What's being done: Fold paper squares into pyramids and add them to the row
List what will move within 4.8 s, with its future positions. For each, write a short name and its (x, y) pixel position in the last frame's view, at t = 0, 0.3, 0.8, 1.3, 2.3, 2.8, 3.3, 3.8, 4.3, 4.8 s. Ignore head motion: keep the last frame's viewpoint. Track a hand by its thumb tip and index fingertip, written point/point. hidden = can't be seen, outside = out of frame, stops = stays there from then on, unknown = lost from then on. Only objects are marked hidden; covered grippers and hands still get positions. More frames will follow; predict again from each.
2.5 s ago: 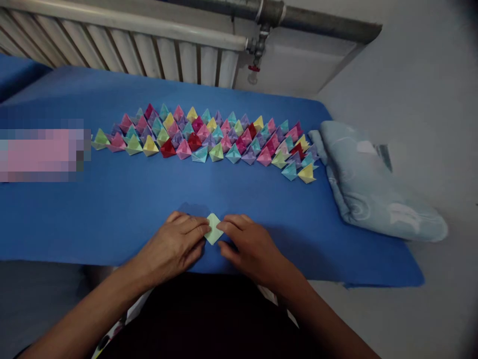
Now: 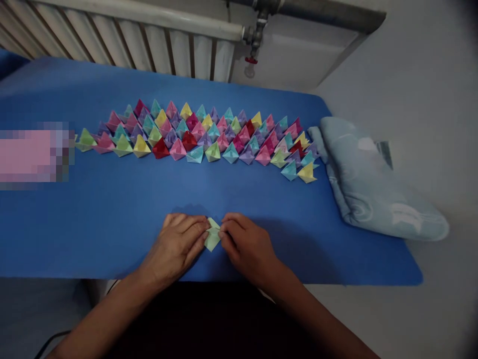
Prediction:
light green origami paper: (213, 234) (212, 234) (211, 234) (211, 234) (211, 237) (225, 217) (219, 217) (215, 232) stops
left hand: (206, 233)/(213, 226) (208, 227)/(212, 216) (209, 222)/(211, 212) (196, 236)/(212, 234) (202, 224)/(210, 224) (219, 223)/(206, 222) (210, 216)/(212, 219) (206, 238)/(214, 232) (206, 240)/(220, 231) (207, 243)/(221, 233)
right hand: (223, 229)/(219, 232) (223, 227)/(221, 231) (223, 225)/(222, 228) (222, 226)/(224, 231) (230, 226)/(232, 223) (224, 227)/(222, 223) (224, 221)/(221, 221) (224, 240)/(212, 234) (229, 245)/(216, 237) (229, 244)/(221, 241)

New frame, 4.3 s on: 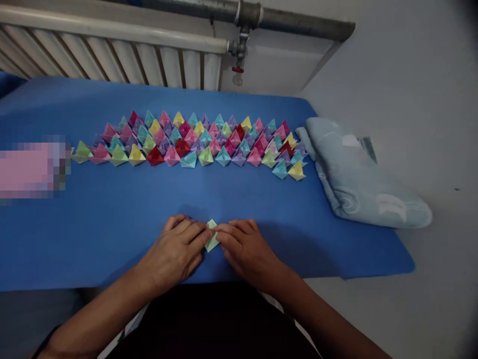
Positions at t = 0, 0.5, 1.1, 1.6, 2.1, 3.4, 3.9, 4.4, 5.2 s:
light green origami paper: (211, 235) (212, 235) (213, 233) (212, 228) (213, 228) (211, 228) (215, 229) (215, 226) (210, 212)
left hand: (201, 241)/(215, 232) (203, 244)/(217, 233) (206, 243)/(213, 232) (202, 234)/(207, 229) (204, 226)/(203, 230) (185, 245)/(205, 235) (211, 231)/(211, 231) (210, 225)/(215, 227) (206, 215)/(210, 208)
right hand: (225, 245)/(212, 238) (224, 244)/(216, 241) (223, 239)/(219, 240) (224, 231)/(219, 235) (224, 230)/(221, 233) (225, 231)/(226, 235) (228, 231)/(226, 232) (239, 228)/(240, 226) (214, 217)/(211, 214)

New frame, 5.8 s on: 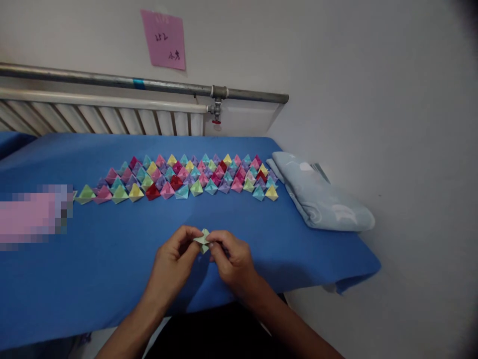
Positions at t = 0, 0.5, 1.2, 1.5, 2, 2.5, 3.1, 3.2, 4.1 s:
light green origami paper: (203, 240) (197, 245) (202, 250) (204, 254) (199, 248) (195, 249) (196, 253) stops
left hand: (202, 241)/(202, 238) (199, 249)/(193, 236) (202, 257)/(190, 274) (202, 260)/(191, 275) (200, 255)/(199, 265) (192, 243)/(187, 261) (198, 250)/(190, 263) (198, 250)/(189, 262) (195, 261)/(198, 256)
right hand: (213, 243)/(203, 243) (208, 239)/(205, 240) (202, 239)/(207, 245) (198, 240)/(206, 251) (200, 251)/(209, 262) (202, 258)/(203, 243) (206, 252)/(197, 257) (205, 253)/(197, 259) (202, 260)/(200, 260)

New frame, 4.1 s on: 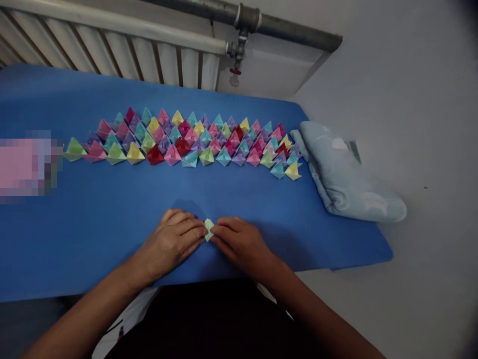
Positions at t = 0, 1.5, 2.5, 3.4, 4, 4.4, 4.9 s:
light green origami paper: (208, 229) (209, 229) (208, 229) (209, 230) (212, 224) (214, 226) (216, 217)
left hand: (204, 237)/(208, 231) (203, 222)/(197, 228) (197, 222)/(187, 226) (199, 226)/(213, 221) (212, 230)/(204, 223) (213, 232)/(203, 231) (209, 218)/(211, 223)
right hand: (212, 236)/(209, 235) (216, 223)/(216, 227) (220, 225)/(223, 226) (226, 223)/(228, 219) (213, 235)/(214, 225) (218, 231)/(217, 237) (220, 220)/(217, 223)

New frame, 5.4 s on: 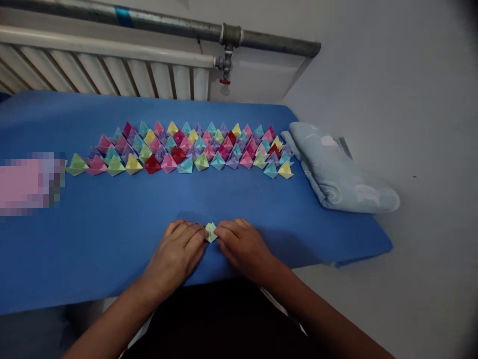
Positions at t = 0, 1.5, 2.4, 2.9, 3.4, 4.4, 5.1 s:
left hand: (204, 240)/(210, 234) (205, 228)/(202, 231) (198, 246)/(213, 234) (193, 246)/(207, 233) (202, 231)/(206, 228) (191, 233)/(192, 235) (202, 231)/(203, 224)
right hand: (219, 238)/(212, 234) (218, 228)/(221, 233) (219, 227)/(223, 232) (220, 227)/(221, 231) (214, 235)/(206, 224) (222, 235)/(216, 238) (220, 236)/(215, 237)

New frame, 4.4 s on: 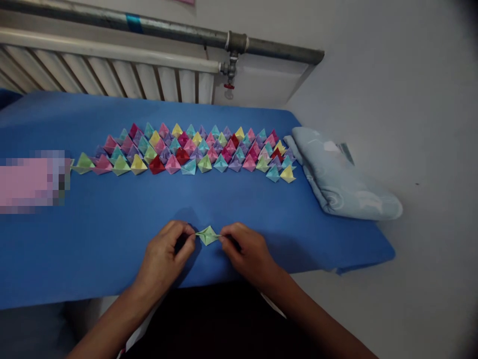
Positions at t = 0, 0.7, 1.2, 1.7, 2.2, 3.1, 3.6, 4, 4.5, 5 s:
light green origami paper: (208, 235) (208, 229) (206, 182) (210, 182) (207, 186) (198, 176) (199, 173) (201, 182) (203, 188) (202, 186)
left hand: (194, 234)/(194, 236) (205, 232)/(205, 226) (202, 177)/(210, 172) (205, 175)/(212, 174) (206, 179)/(207, 185) (197, 170)/(196, 169) (202, 170)/(199, 167) (197, 166)/(200, 167) (205, 184)/(204, 181) (205, 179)/(208, 183)
right hand: (223, 237)/(218, 240) (222, 238)/(217, 239) (215, 176)/(213, 170) (213, 178)/(208, 178) (208, 179)/(207, 184) (201, 186)/(206, 171) (205, 181)/(206, 174) (211, 179)/(209, 181) (211, 181)/(208, 180) (210, 180)/(208, 177)

